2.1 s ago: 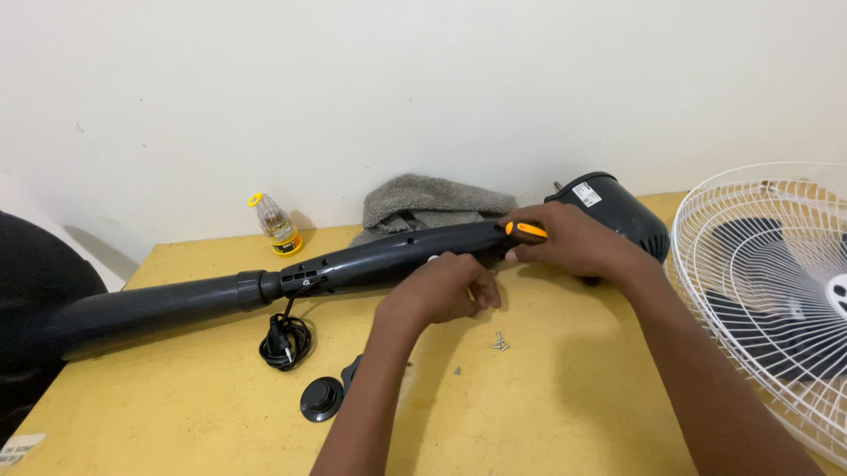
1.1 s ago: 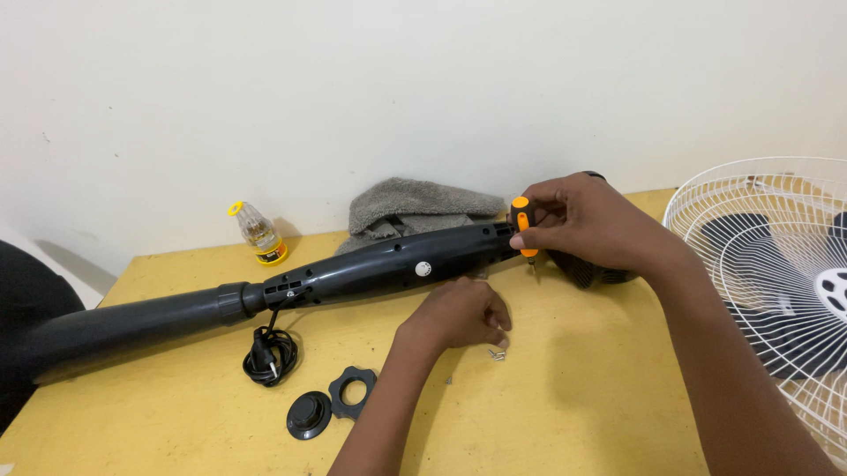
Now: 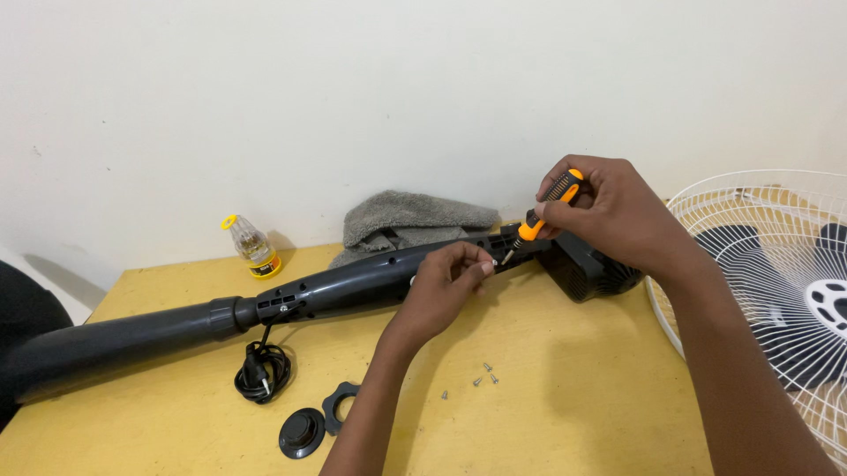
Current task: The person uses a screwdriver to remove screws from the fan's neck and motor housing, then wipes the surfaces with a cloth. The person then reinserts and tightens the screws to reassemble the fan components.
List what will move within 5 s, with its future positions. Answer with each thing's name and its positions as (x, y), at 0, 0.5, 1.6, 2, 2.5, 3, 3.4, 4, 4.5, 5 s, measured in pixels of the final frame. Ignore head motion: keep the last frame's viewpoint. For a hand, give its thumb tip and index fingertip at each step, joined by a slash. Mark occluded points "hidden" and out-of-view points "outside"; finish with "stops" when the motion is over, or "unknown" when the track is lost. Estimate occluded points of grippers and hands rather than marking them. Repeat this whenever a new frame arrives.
orange and black screwdriver: (548, 208) (540, 208) (537, 207) (538, 206) (537, 203) (536, 194) (528, 200) (531, 202) (521, 214) (516, 217)
small silver screw: (495, 263) (492, 263) (487, 255) (492, 257) (491, 246) (484, 226) (477, 229) (478, 235) (479, 241) (478, 242)
left hand: (490, 265)/(489, 269) (490, 265)/(489, 266) (486, 263)/(488, 253) (475, 257)/(480, 244) (421, 282)/(444, 236) (439, 292)/(441, 233) (438, 299)/(441, 236) (440, 299)/(440, 240) stops
right hand: (541, 208)/(543, 206) (530, 210)/(536, 206) (528, 208)/(532, 202) (531, 208)/(534, 201) (527, 207)/(535, 202) (525, 200)/(532, 190) (518, 205)/(525, 196) (517, 203)/(527, 199) (506, 216)/(520, 209) (504, 223)/(515, 216)

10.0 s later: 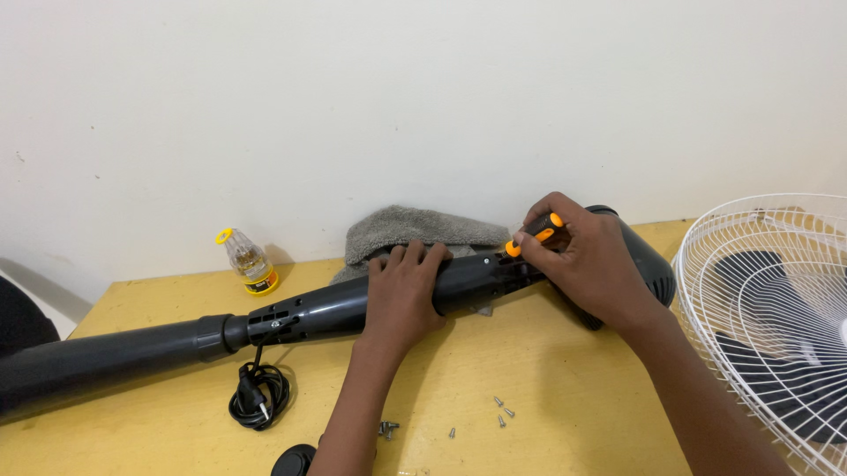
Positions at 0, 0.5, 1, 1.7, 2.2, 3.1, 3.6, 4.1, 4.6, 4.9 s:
orange and black screwdriver: (532, 235) (527, 236) (522, 241) (496, 232) (499, 228) (501, 232) (496, 230) stops
left hand: (446, 323)/(445, 258) (444, 322)/(446, 257) (445, 321)/(446, 257) (446, 319)/(445, 256) (445, 320)/(445, 257) (445, 322)/(443, 257) (444, 321)/(444, 256) (443, 320)/(443, 255) (445, 320)/(445, 254) (465, 321)/(449, 250)
right hand: (519, 238)/(531, 231) (514, 241)/(526, 231) (503, 247)/(520, 236) (497, 235)/(483, 185) (505, 234)/(494, 192) (496, 232)/(502, 208) (492, 230)/(482, 189) (494, 237)/(500, 212) (493, 238)/(485, 196) (493, 239)/(488, 210)

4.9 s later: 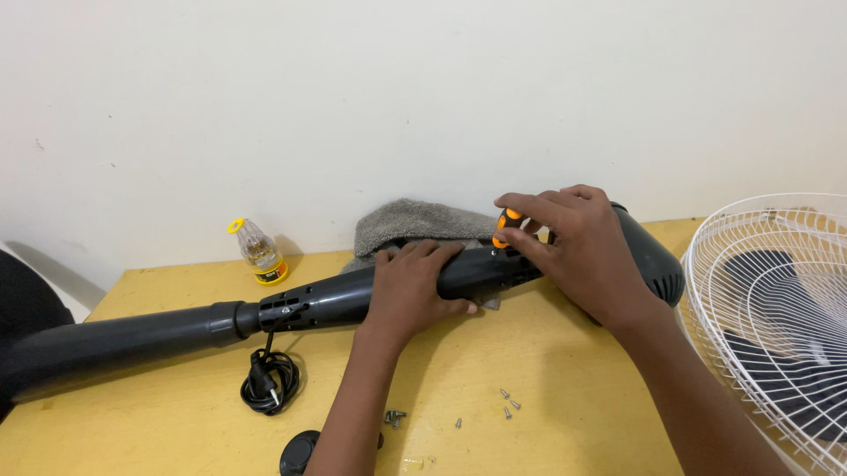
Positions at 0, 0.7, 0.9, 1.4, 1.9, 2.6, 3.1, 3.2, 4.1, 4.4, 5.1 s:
left hand: (473, 316)/(459, 245) (474, 314)/(458, 246) (474, 313)/(458, 247) (474, 313)/(456, 248) (474, 315)/(456, 247) (473, 316)/(457, 248) (473, 316)/(457, 249) (474, 315)/(456, 248) (474, 317)/(458, 249) (474, 315)/(458, 248) (498, 284)/(483, 232)
right hand: (504, 235)/(499, 205) (506, 240)/(498, 212) (505, 240)/(498, 215) (505, 244)/(498, 225) (504, 246)/(499, 226) (505, 241)/(499, 219) (510, 239)/(509, 217) (512, 242)/(508, 221) (516, 239)/(514, 221) (516, 244)/(513, 230) (494, 247)/(536, 235)

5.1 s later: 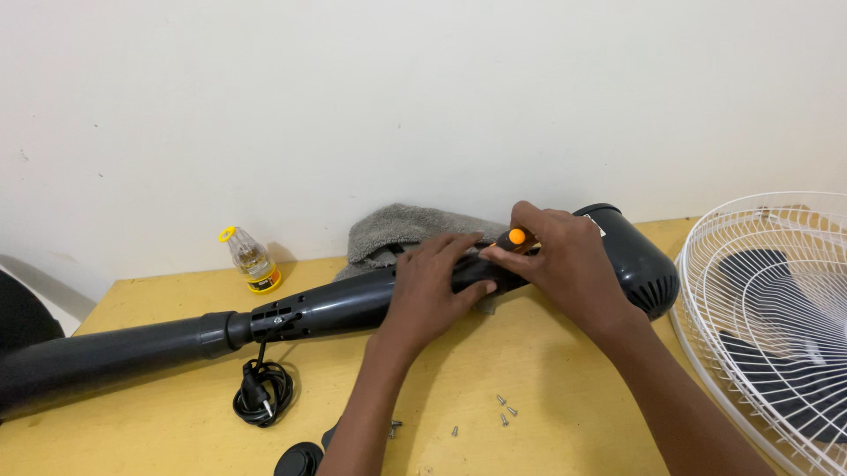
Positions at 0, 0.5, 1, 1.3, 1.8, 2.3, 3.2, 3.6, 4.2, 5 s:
left hand: (491, 289)/(475, 236) (507, 263)/(508, 238) (475, 321)/(459, 255) stops
right hand: (487, 252)/(529, 239) (509, 251)/(497, 221) (512, 241)/(515, 217) (501, 239)/(525, 229) (501, 244)/(485, 206) (489, 239)/(506, 214) (488, 242)/(484, 201) (489, 248)/(518, 240) (501, 242)/(483, 198) (499, 237)/(488, 188)

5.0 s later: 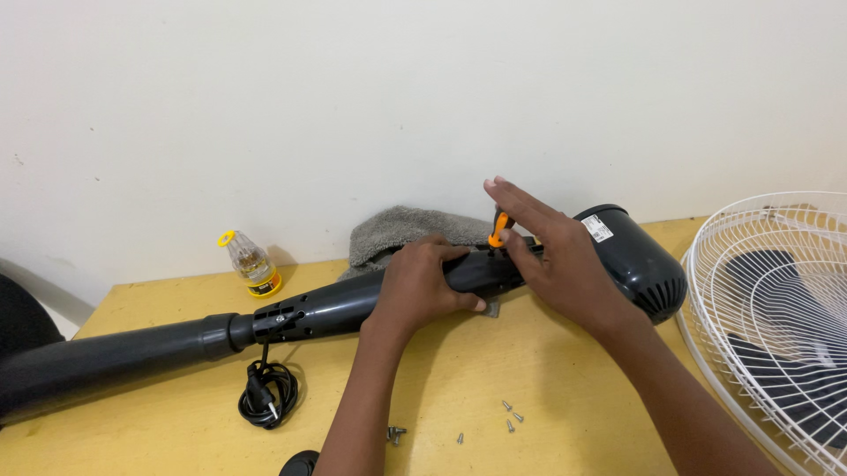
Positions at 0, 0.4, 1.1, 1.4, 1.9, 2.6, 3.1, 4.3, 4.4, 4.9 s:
right hand: (503, 235)/(492, 185) (499, 239)/(508, 207) (491, 249)/(483, 219) (491, 241)/(508, 221) (508, 240)/(489, 190) (484, 239)/(504, 221) (484, 232)/(492, 192) (487, 237)/(497, 200) (487, 235)/(488, 206) (497, 245)/(509, 223)

